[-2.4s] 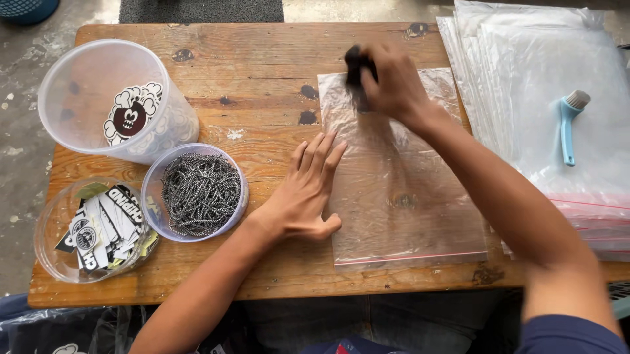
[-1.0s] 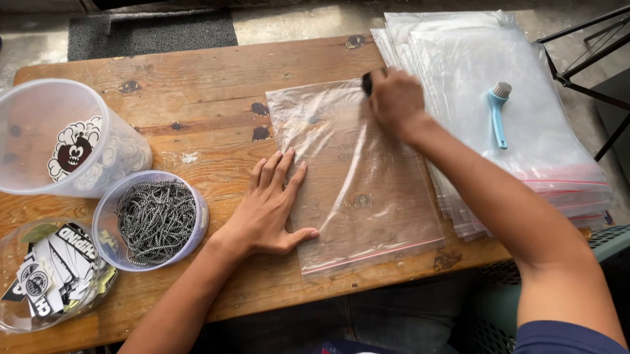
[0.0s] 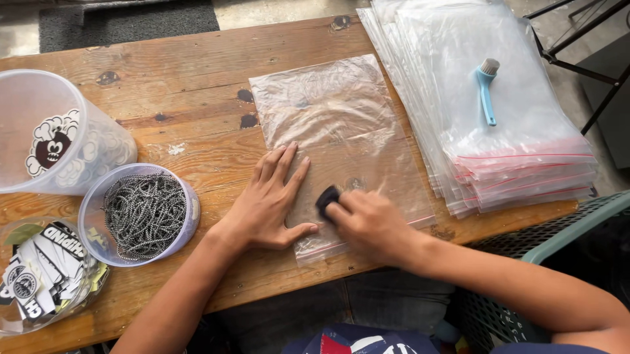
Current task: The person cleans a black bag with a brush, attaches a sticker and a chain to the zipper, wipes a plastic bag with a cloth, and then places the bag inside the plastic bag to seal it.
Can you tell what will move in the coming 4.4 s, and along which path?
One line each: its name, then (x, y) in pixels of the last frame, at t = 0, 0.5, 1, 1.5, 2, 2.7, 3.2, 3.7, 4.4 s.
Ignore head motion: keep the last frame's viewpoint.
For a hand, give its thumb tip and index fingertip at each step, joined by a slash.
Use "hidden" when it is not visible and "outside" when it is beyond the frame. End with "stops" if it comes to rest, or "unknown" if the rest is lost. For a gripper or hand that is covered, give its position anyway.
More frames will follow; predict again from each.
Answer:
black cloth: (328, 201) (363, 205) (330, 194) (297, 191) (286, 70) (445, 180) (412, 141) (300, 157) (295, 202)
clear zip bag with red seal: (340, 157) (342, 156) (339, 153) (335, 151) (334, 153) (370, 124) (336, 146) (324, 154) (337, 159)
left hand: (319, 236)/(308, 162) (322, 242)/(334, 189) (304, 194)/(322, 156) (286, 201)/(277, 137) (292, 216)/(312, 175) (273, 126)/(264, 126) (274, 148)/(242, 114) (283, 171)/(288, 164) (267, 182)/(286, 129)
right hand: (339, 223)/(328, 210) (373, 224)/(369, 214) (337, 213)/(329, 203) (302, 187)/(295, 179) (291, 63)/(297, 58) (497, 177)/(419, 187) (392, 147)/(414, 154) (314, 167)/(294, 139) (315, 212)/(291, 204)

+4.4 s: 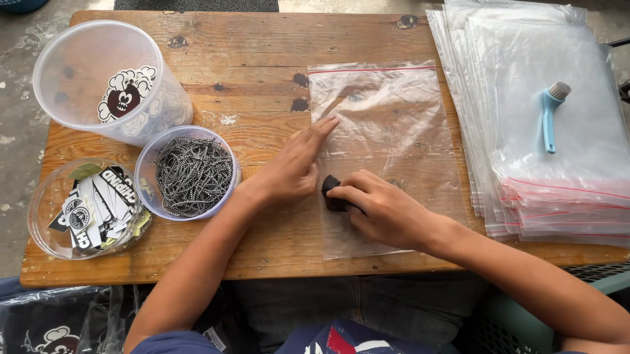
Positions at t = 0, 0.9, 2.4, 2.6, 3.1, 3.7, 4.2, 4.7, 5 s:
black cloth: (335, 194) (334, 134) (410, 150) (427, 143) (452, 190) (389, 208) (344, 216) (305, 83) (362, 76)
left hand: (309, 170)/(339, 121) (334, 215)/(326, 130) (347, 232)/(347, 151) (345, 231)/(354, 157) (349, 230)/(361, 160) (346, 181)/(359, 161) (322, 192)/(341, 135) (334, 225)/(318, 133) (337, 211)/(345, 158)
right hand: (351, 207)/(330, 194) (341, 149)/(332, 137) (409, 174)/(406, 169) (426, 163)/(424, 157) (448, 214)/(440, 202) (395, 217)/(387, 207) (355, 222)/(345, 211) (314, 81)/(314, 79) (372, 81)/(371, 77)

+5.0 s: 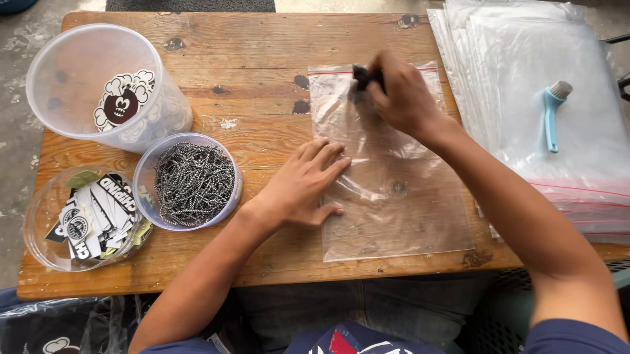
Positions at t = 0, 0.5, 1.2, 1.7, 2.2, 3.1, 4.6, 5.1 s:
black cloth: (365, 78) (470, 182) (451, 184) (474, 146) (498, 108) (509, 91) stops
clear zip bag with red seal: (386, 160) (399, 175) (374, 131) (366, 130) (369, 124) (375, 134) (366, 134) (366, 134)
left hand: (342, 214)/(348, 160) (344, 144)/(354, 144) (357, 230)/(353, 216) (357, 220)/(352, 208) (356, 214)/(351, 209) (334, 216)/(336, 201) (534, 333)/(523, 319) (604, 351)/(608, 320)
right hand: (375, 82)/(374, 78) (535, 196)/(449, 167) (434, 185)/(445, 193) (423, 191)/(441, 172) (508, 116)/(515, 102) (412, 195)/(411, 196) outside outside

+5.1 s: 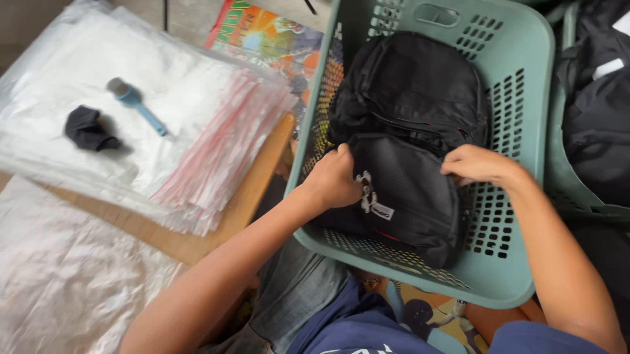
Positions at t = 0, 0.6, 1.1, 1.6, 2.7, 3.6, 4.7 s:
black pouch with skull tag: (402, 197) (173, 284) (101, 318) (85, 309) (103, 314) outside (74, 323)
left hand: (355, 183)/(344, 157) outside outside outside (3, 332)/(8, 326) outside (1, 339)/outside
right hand: (437, 168)/(442, 171) (244, 194)/(221, 171) (146, 263)/(144, 242) (83, 254)/(93, 255) (43, 281)/(58, 240) outside (8, 341)/outside

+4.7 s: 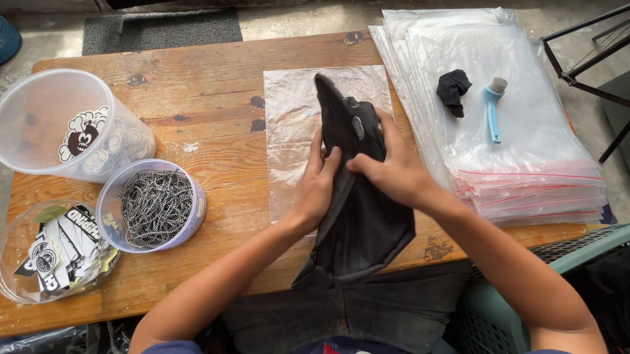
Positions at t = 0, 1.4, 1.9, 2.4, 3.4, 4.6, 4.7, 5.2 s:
clear zip bag with red seal: (327, 148) (317, 132) (312, 116) (311, 110) (289, 109) (311, 111) stops
black pouch with skull tag: (359, 187) (412, 198) (407, 220) (415, 235) (378, 205) (353, 196) (351, 192) (340, 179)
left hand: (329, 150)/(317, 127) (339, 180)/(336, 176) (329, 211)/(319, 195) (318, 186)/(321, 180) (316, 167)/(314, 168) (318, 201)/(310, 182) (321, 216)/(301, 184) (318, 212)/(301, 189)
right hand: (351, 161)/(358, 109) (408, 180)/(414, 152) (406, 205)/(403, 170) (417, 223)/(404, 181) (362, 173)/(387, 148) (395, 165)/(406, 161) (391, 157)/(407, 160) (394, 154)/(409, 160)

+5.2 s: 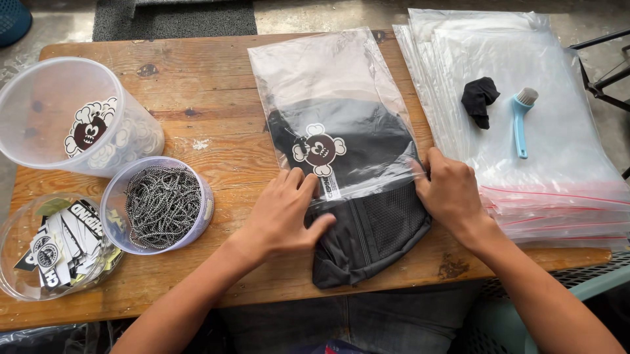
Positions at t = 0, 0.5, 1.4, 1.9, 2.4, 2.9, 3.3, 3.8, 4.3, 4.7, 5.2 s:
clear zip bag with red seal: (335, 116) (336, 119) (355, 137) (354, 143) (353, 134) (351, 131) (357, 137) (350, 143) (352, 131) stops
black pouch with skull tag: (354, 187) (351, 169) (362, 172) (358, 162) (358, 139) (356, 135) (357, 134) (351, 135) (352, 122) stops
left hand: (331, 221)/(313, 196) (327, 217)/(313, 200) (339, 243)/(325, 224) (342, 259)/(325, 212) (332, 227)/(322, 207) (336, 218)/(315, 195) (328, 216)/(325, 217) (309, 245)/(321, 227) (38, 268)/(32, 268) outside outside
right hand: (412, 163)/(429, 171) (410, 174)/(427, 180) (423, 197)/(440, 199) (405, 229)/(432, 200) (417, 210)/(426, 200) (417, 195)/(417, 188) (441, 208)/(428, 193) (430, 228)/(430, 211) (157, 246)/(156, 230) (69, 268)/(53, 250) (26, 247)/(35, 243)

